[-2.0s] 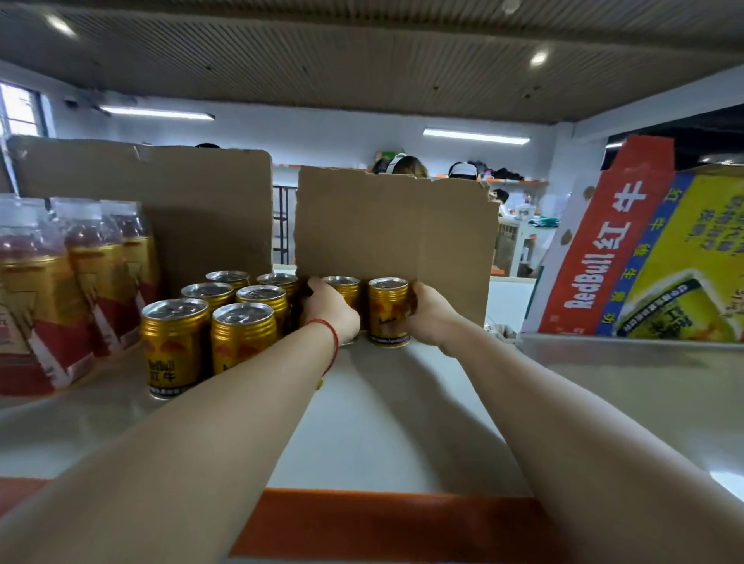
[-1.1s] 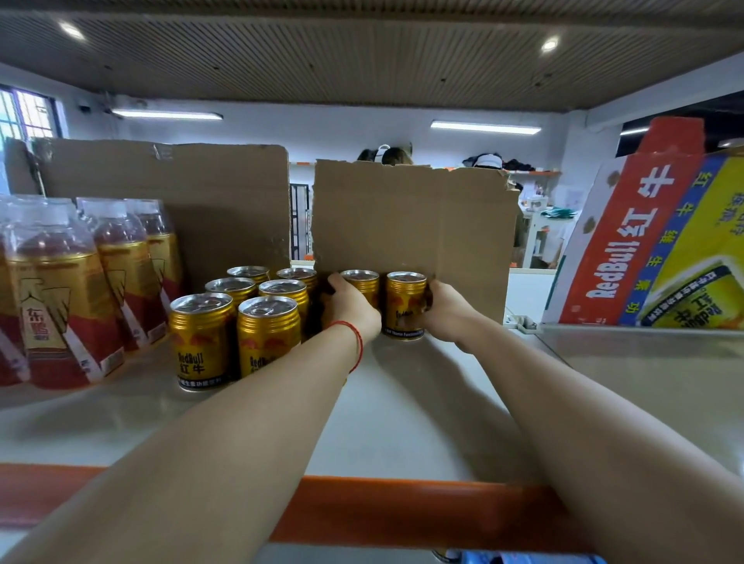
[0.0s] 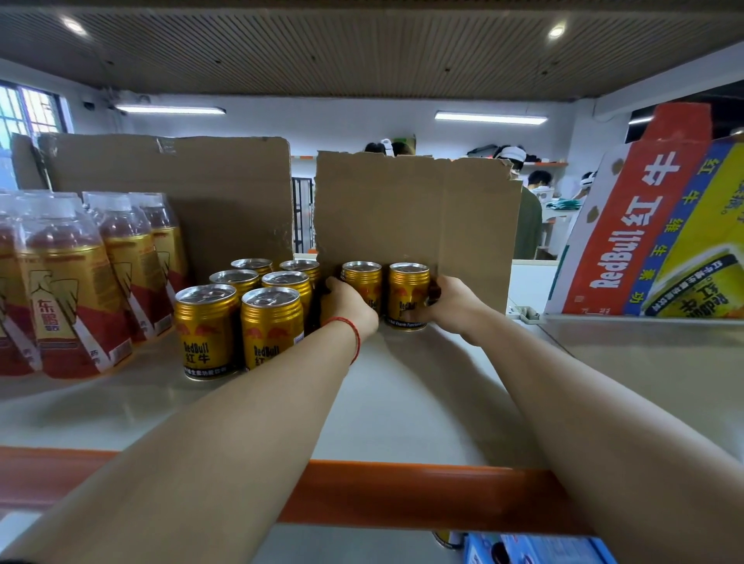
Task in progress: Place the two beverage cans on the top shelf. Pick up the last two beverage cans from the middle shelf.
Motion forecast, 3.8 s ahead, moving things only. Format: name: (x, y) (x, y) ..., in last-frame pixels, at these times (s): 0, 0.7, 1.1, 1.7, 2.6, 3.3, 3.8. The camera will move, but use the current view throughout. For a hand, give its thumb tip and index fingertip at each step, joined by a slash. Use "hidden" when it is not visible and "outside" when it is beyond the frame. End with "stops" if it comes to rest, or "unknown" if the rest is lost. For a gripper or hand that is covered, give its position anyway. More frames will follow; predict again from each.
gold Red Bull can: (362, 290) (350, 299) (350, 299) (350, 299) (359, 298) stops
left hand: (370, 316)/(333, 282) (379, 358)/(361, 321) outside (382, 256)/(374, 236) (373, 282)/(371, 265) (384, 256)/(381, 236) outside
right hand: (402, 318)/(408, 294) (413, 342)/(425, 335) outside (440, 266)/(444, 254) (434, 299)/(412, 279) (440, 298)/(435, 305) outside

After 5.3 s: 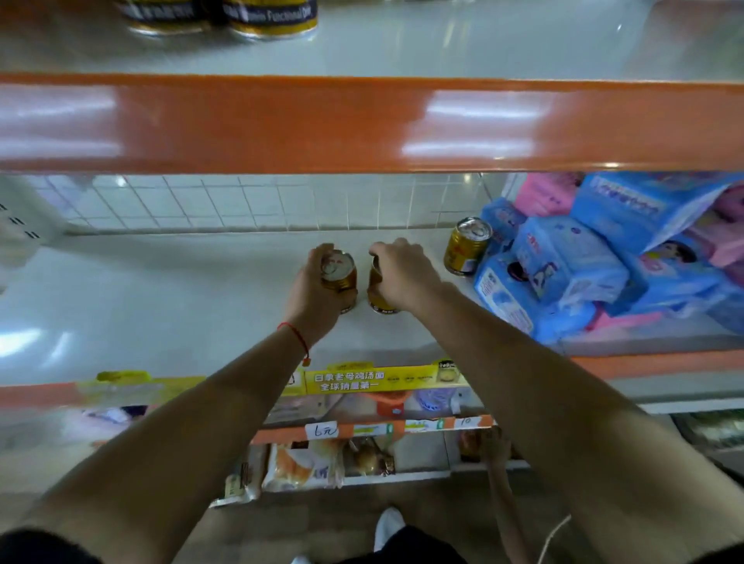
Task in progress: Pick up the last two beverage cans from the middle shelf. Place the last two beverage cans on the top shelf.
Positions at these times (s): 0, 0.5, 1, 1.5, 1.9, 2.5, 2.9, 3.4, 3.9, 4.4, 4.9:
gold Red Bull can: (339, 279) (304, 324) (305, 322) (305, 320) (304, 318) (300, 318) (296, 319) (296, 316) (289, 325) (272, 339) (180, 328)
gold Red Bull can: (381, 286) (348, 324) (354, 324) (352, 324) (353, 323) (351, 323) (354, 322) (347, 318) (343, 331) (354, 345) (438, 296)
left hand: (358, 298)/(334, 254) (322, 351)/(298, 281) (327, 351)/(295, 310) (316, 358)/(290, 308) (317, 352)/(289, 307) (321, 351)/(285, 304) (310, 355)/(284, 308) (320, 347)/(289, 299) (313, 359)/(287, 309) (306, 365)/(255, 292) (312, 404)/(80, 106)
right hand: (380, 281)/(377, 255) (342, 345)/(357, 276) (342, 350)/(371, 305) (345, 352)/(369, 305) (357, 354)/(368, 305) (353, 357)/(366, 306) (352, 354)/(362, 308) (327, 344)/(355, 298) (320, 353)/(353, 304) (321, 371)/(363, 294) (353, 353)/(420, 160)

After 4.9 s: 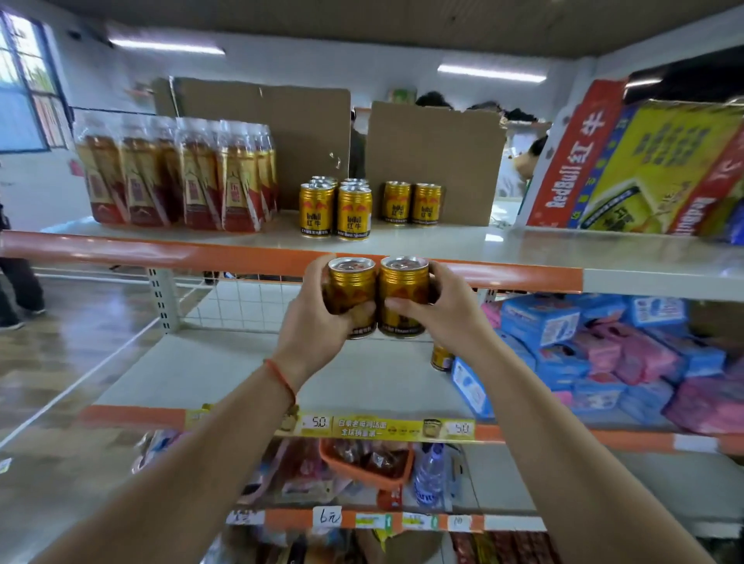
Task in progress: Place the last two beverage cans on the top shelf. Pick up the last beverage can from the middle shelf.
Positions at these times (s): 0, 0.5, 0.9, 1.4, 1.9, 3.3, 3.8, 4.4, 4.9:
gold Red Bull can: (351, 295) (403, 201) (406, 206) (402, 209) stops
gold Red Bull can: (403, 297) (451, 199) (447, 205) (431, 214) stops
gold Red Bull can: (443, 355) (443, 355) (443, 355) (443, 355) (443, 355) (443, 355) (443, 355) (445, 347) (416, 359)
left hand: (378, 305)/(341, 257) (418, 198)/(388, 161) (411, 204)/(390, 175) (407, 209)/(388, 183) (402, 212)/(384, 181) (423, 214)/(409, 192) (419, 343)/(413, 331) (449, 352)/(432, 336) (442, 347)/(441, 348)
right hand: (385, 302)/(400, 271) (434, 189)/(456, 175) (433, 199)/(449, 189) (422, 210)/(432, 204) (425, 210)/(433, 202) (423, 218)/(429, 220) (436, 348)/(437, 339) (458, 344)/(458, 340) (452, 338)/(444, 336)

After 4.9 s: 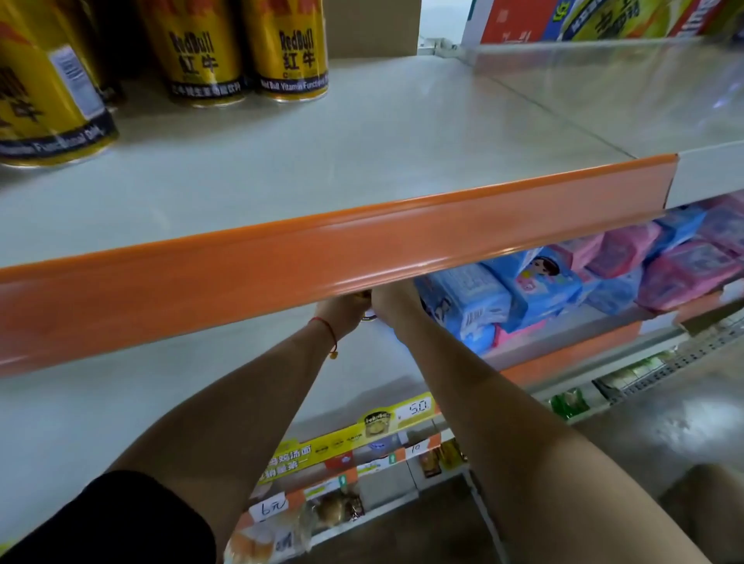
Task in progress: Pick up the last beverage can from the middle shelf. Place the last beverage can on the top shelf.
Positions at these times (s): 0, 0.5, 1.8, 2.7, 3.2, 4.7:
gold Red Bull can: (332, 324) (286, 366) (244, 397) (256, 394) (251, 404) (219, 520)
left hand: (367, 293)/(365, 291) (299, 386)/(279, 343) (269, 428)/(233, 372) (261, 419)/(228, 394) (274, 440)/(244, 383) (241, 533)/(217, 375)
right hand: (380, 282)/(368, 282) (338, 357)/(332, 353) (307, 386)/(321, 355) (311, 389)/(321, 358) (309, 393)/(321, 362) (334, 369)/(342, 319)

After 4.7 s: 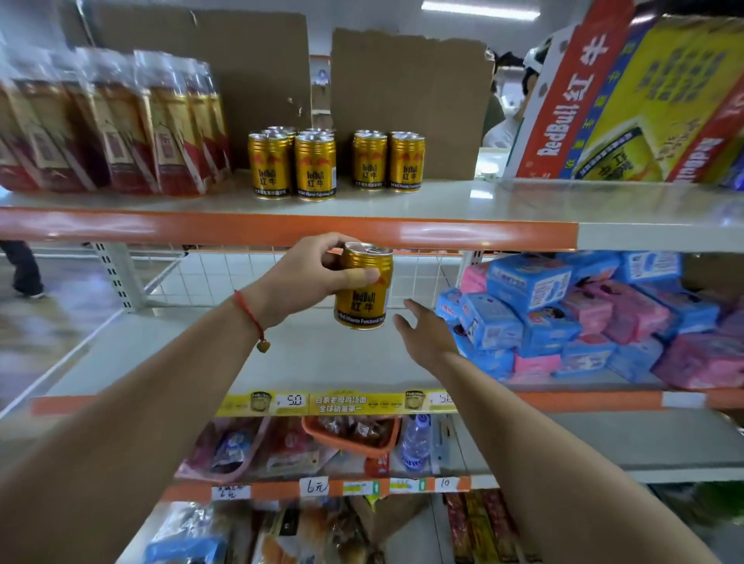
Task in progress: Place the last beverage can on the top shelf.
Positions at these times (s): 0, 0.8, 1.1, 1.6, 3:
gold Red Bull can: (363, 285) (382, 165) (371, 176) (372, 177) (370, 169)
left hand: (374, 273)/(369, 252) (398, 145)/(388, 142) (388, 158)/(378, 151) (389, 163)/(373, 147) (383, 158)/(367, 147)
right hand: (397, 314)/(406, 297) (396, 271)/(404, 256) (379, 270)/(381, 256) (411, 170)/(409, 164) (404, 179)/(414, 166)

